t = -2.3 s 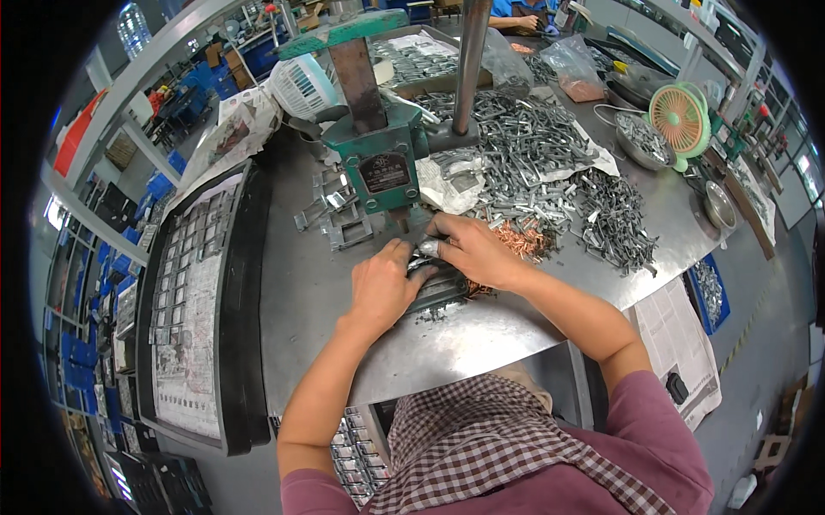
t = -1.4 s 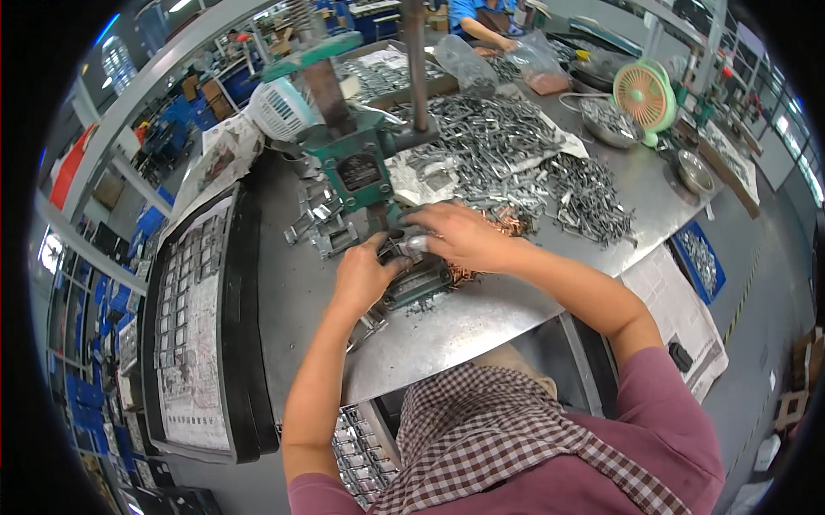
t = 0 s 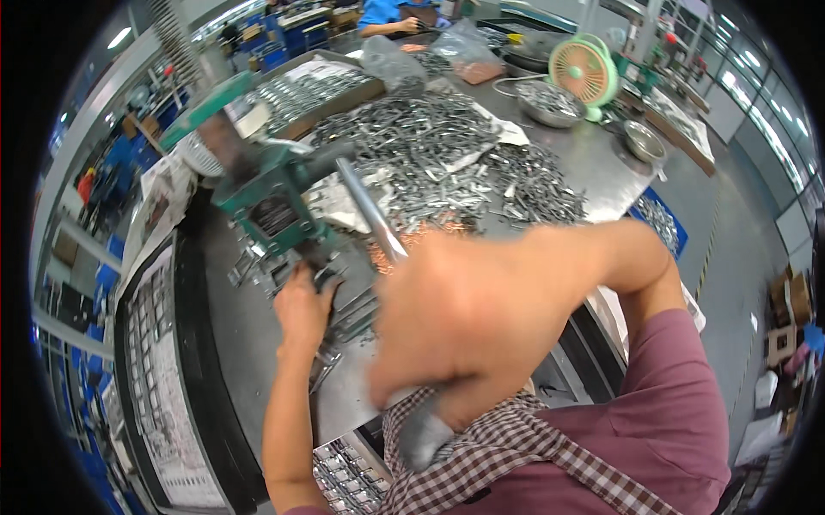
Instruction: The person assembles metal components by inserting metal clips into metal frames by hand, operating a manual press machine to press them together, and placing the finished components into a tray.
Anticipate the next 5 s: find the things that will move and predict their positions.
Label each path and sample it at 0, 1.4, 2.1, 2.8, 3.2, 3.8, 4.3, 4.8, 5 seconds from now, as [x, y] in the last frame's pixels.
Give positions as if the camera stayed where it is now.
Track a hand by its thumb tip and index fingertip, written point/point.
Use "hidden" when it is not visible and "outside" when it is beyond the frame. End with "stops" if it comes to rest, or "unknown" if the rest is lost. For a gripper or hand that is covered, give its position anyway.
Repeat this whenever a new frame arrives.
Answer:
steel press lever with red knob: [384, 234] [335, 114] stops
rectangular metal buckle frame: [313, 273] [380, 341] [419, 333] [408, 349] [389, 345] [386, 341] [374, 348] [289, 333] [300, 340]
thin bent metal prong: hidden [481, 307] [435, 337] [427, 349] [438, 326] [397, 336] hidden hidden hidden
left hand: [331, 284]/[307, 269] [356, 313]/[370, 320] [426, 338]/[415, 325] [396, 337]/[404, 332] [391, 336]/[391, 334] [407, 348]/[380, 347] [388, 354]/[364, 351] [291, 318]/[286, 320] [276, 303]/[266, 295]
right hand: [415, 409]/[381, 363] [495, 301]/[486, 292] [453, 346]/[437, 337] [449, 344]/[435, 338] [463, 333]/[459, 319] [425, 340]/[405, 330] [410, 347]/[375, 327] [409, 339]/[387, 322] [445, 341]/[426, 339]

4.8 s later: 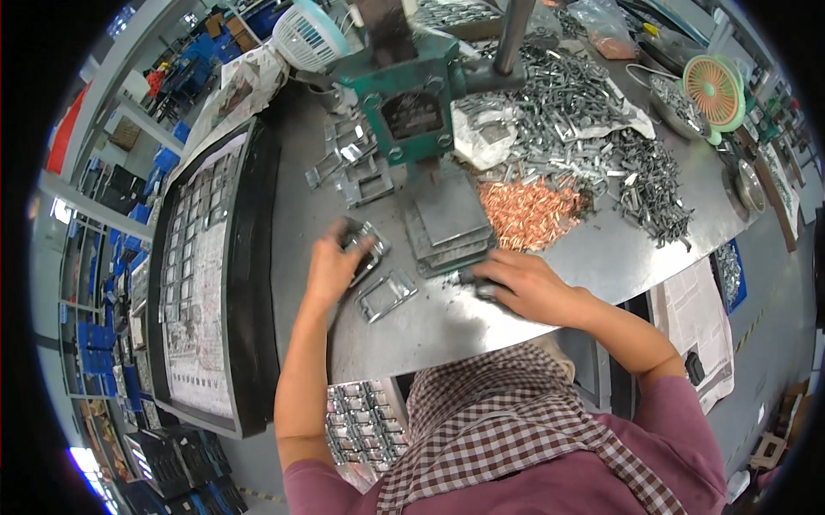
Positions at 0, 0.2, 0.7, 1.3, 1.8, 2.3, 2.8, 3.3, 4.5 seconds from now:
rectangular metal buckle frame: [365, 250] [377, 262] stops
rectangular metal buckle frame: [325, 169] [321, 180] [341, 232] [437, 301] [512, 306] [539, 268] [531, 254] [447, 225] [520, 277]
small metal clip: hidden hidden hidden hidden [573, 208] [538, 272] [524, 265] [440, 238] [514, 280]
left hand: [368, 233]/[360, 233] [353, 213]/[343, 201] [334, 215]/[346, 220] [432, 288]/[439, 276] [518, 260]/[519, 279] [537, 282]/[538, 249] [517, 267]/[525, 246] [433, 232]/[428, 208] [500, 255]/[520, 257]
right hand: [491, 292]/[475, 267] [524, 307]/[509, 298] [591, 231]/[587, 215] [588, 213]/[587, 205] [567, 210]/[557, 212] [556, 269]/[555, 254] [539, 234]/[532, 217] [542, 192]/[533, 183] [544, 290]/[525, 257]

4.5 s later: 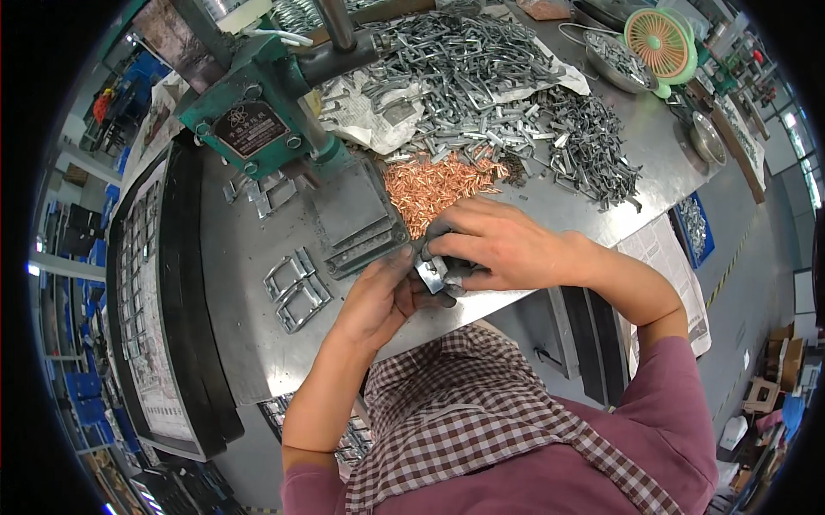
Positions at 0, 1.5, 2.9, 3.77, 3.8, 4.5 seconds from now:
rectangular metal buckle frame: [437, 270] [403, 262] [378, 270] [370, 271] [370, 271] [362, 271]
left hand: [411, 250]/[437, 247] [403, 273]/[393, 234] [374, 239]/[376, 222] [366, 250]/[362, 217] [365, 251]/[360, 217] [371, 259]/[340, 221]
right hand: [466, 280]/[436, 249] [429, 286]/[397, 245] [444, 188]/[433, 177] [409, 263]/[401, 233] [407, 264]/[399, 234] [409, 266]/[404, 240]

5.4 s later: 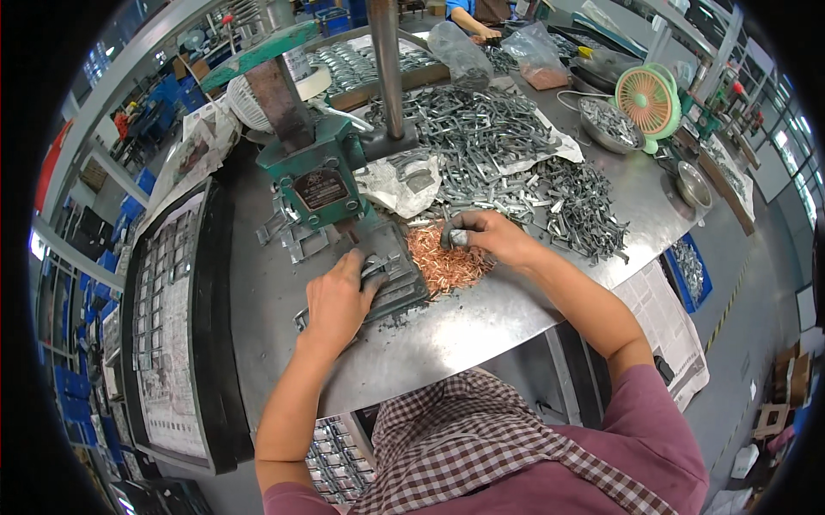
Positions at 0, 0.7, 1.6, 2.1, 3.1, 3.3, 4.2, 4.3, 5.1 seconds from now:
steel press lever with red knob: [385, 54] [385, 54] [438, 242] [385, 34] stops
rectangular metal buckle frame: [374, 269] [371, 269] [359, 255] [363, 284] [385, 320] [389, 324] [437, 303] [439, 305] [292, 282]
left hand: [380, 279]/[362, 255] [386, 280]/[368, 262] [378, 263]/[355, 249] [353, 273]/[360, 260] [361, 308]/[378, 294] [369, 303]/[391, 297] [452, 324]/[419, 301] [452, 326]/[419, 303] [310, 278]/[298, 268]
right hand: [455, 242]/[443, 236] [393, 260]/[382, 252] [462, 407]/[465, 376] [547, 156]/[542, 124] [547, 237]/[541, 228] [543, 282]/[533, 271] [465, 318]/[453, 303] [465, 322]/[454, 307] [470, 294]/[452, 281]

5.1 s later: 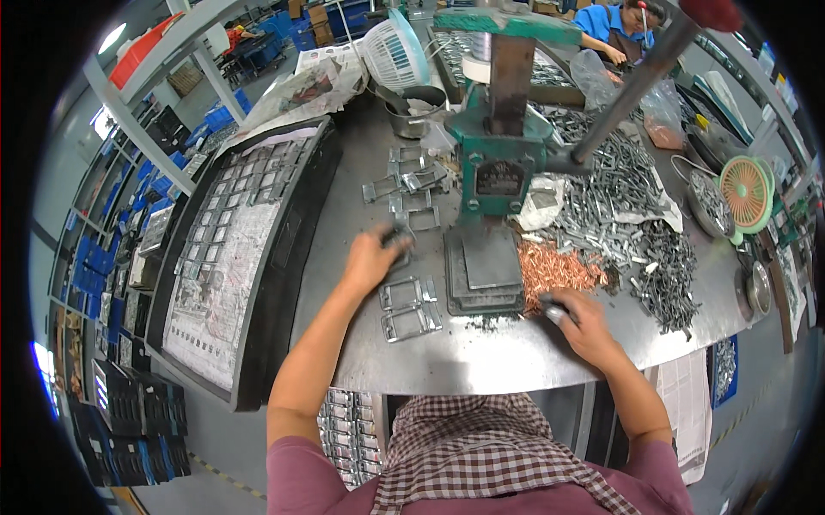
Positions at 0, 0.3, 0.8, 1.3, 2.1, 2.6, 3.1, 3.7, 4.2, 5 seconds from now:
rectangular metal buckle frame: [397, 242] [408, 261] stops
rectangular metal buckle frame: [418, 216] [415, 208] [448, 260] [497, 295] [521, 345] [541, 318] [536, 300] [487, 280] [529, 316] [530, 334]
small metal clip: hidden hidden hidden hidden [555, 299] [529, 322] [514, 308] [464, 291] [503, 322] [520, 338]
left hand: [412, 244]/[399, 231] [404, 226]/[403, 207] [431, 253]/[430, 244] [484, 276]/[487, 280] [524, 320]/[517, 311] [528, 335]/[537, 306] [510, 301]/[521, 286] [460, 278]/[466, 261] [501, 306]/[515, 298] [509, 308]/[525, 314]
right hand: [558, 316]/[548, 298] [608, 296]/[601, 282] [593, 303]/[594, 285] [595, 281]/[590, 271] [557, 308]/[554, 292] [548, 332]/[547, 314] [573, 275]/[570, 259] [588, 254]/[582, 246] [588, 335]/[581, 311] [543, 356]/[535, 323]

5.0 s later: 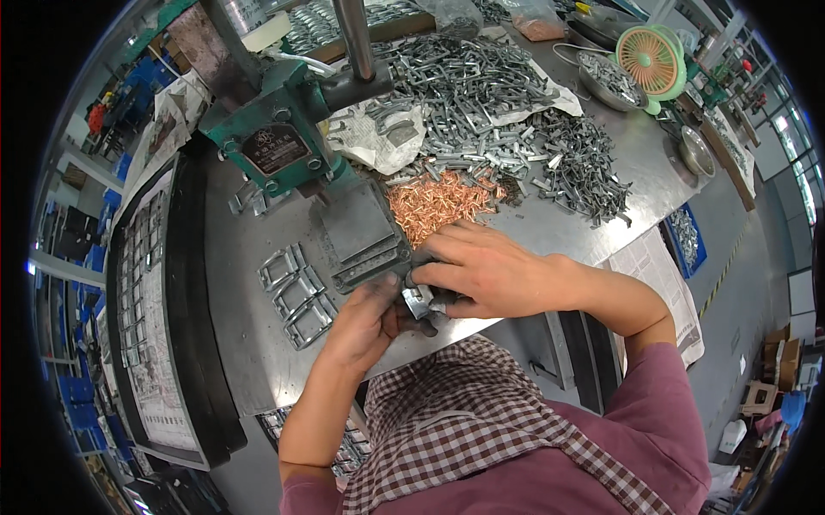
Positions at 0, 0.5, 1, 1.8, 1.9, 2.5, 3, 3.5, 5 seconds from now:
rectangular metal buckle frame: [420, 296] [435, 280] [400, 276] [435, 269] [437, 277] [372, 282] [326, 312] [387, 352] [397, 281]
small metal clip: [416, 301] [412, 285] [387, 288] hidden hidden hidden hidden hidden hidden
left hand: [391, 274]/[417, 270] [431, 291]/[434, 266] [391, 291]/[398, 265] [424, 262]/[430, 258] [427, 269]/[428, 254] [373, 293]/[350, 247] [336, 323]/[317, 285] [340, 347]/[380, 325] [395, 252]/[387, 222]
right hand: [453, 310]/[422, 280] [475, 144]/[466, 123] [444, 118]/[430, 115] [454, 286]/[420, 248] [456, 297]/[421, 255] [409, 309]/[366, 271] [358, 332]/[323, 305] [402, 373]/[355, 324] [439, 272]/[433, 240]

